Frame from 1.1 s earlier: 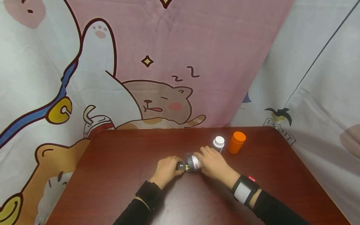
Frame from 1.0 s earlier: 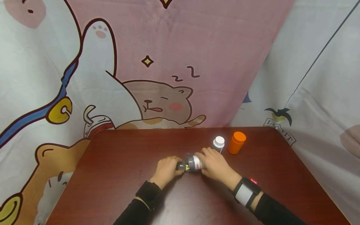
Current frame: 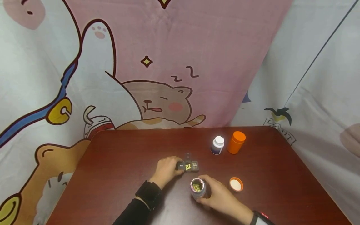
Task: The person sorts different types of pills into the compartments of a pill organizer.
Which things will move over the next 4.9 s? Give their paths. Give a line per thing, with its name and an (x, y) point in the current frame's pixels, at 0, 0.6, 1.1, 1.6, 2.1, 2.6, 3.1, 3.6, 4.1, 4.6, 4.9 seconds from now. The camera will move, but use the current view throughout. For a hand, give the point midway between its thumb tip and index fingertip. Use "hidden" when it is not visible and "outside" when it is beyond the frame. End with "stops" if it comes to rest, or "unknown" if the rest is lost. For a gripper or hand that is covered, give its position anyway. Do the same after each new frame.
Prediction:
clear gray bottle of yellow pills: (199, 189) (194, 200) stops
gray bottle cap with orange inside: (236, 184) (236, 184) (236, 184) (236, 184) (235, 185) (234, 183) (215, 179) (198, 186) (197, 191) stops
left hand: (182, 168) (182, 169) (181, 168) (180, 184) (196, 199) (199, 198) stops
right hand: (196, 193) (192, 204) (193, 201) (209, 191) (229, 186) (227, 181) (214, 178) (201, 186) (198, 192) (195, 194) (193, 194)

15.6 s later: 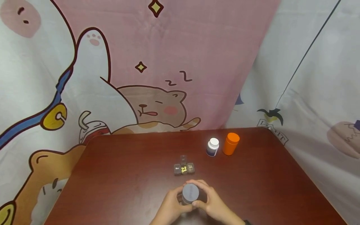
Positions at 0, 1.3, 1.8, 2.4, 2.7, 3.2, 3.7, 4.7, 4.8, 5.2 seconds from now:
clear gray bottle of yellow pills: (190, 198) (199, 164) (199, 151) stops
gray bottle cap with orange inside: (191, 192) (201, 157) (199, 144) stops
left hand: (193, 199) (184, 193) (186, 192) (182, 182) (175, 172) stops
right hand: (188, 195) (198, 158) (198, 145) (197, 142) (199, 142) (184, 159) (183, 163) (182, 179) stops

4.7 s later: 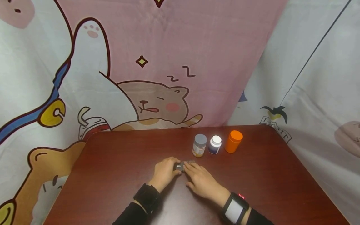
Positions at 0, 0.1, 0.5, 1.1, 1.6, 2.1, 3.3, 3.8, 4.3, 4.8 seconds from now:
three-compartment pill organizer: (184, 166) (184, 165) (184, 165) (176, 167) (177, 167) (177, 167) (182, 168) (186, 168) stops
left hand: (179, 169) (179, 169) (179, 170) (177, 170) (177, 171) (178, 171) (176, 173) (172, 178) (171, 190) (173, 193)
right hand: (184, 178) (184, 178) (184, 176) (179, 169) (178, 170) (178, 170) (181, 158) (202, 163) (228, 143) (232, 137)

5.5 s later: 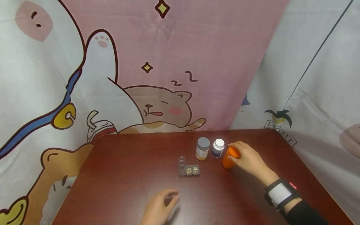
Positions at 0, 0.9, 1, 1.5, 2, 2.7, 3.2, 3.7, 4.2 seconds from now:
orange pill bottle: (231, 157) (197, 190) (194, 191) (190, 192) stops
left hand: (178, 196) (191, 195) (193, 194) (194, 194) (195, 193) (194, 197) (194, 197) stops
right hand: (229, 153) (192, 188) (189, 190) (184, 191) (190, 189) (189, 192) stops

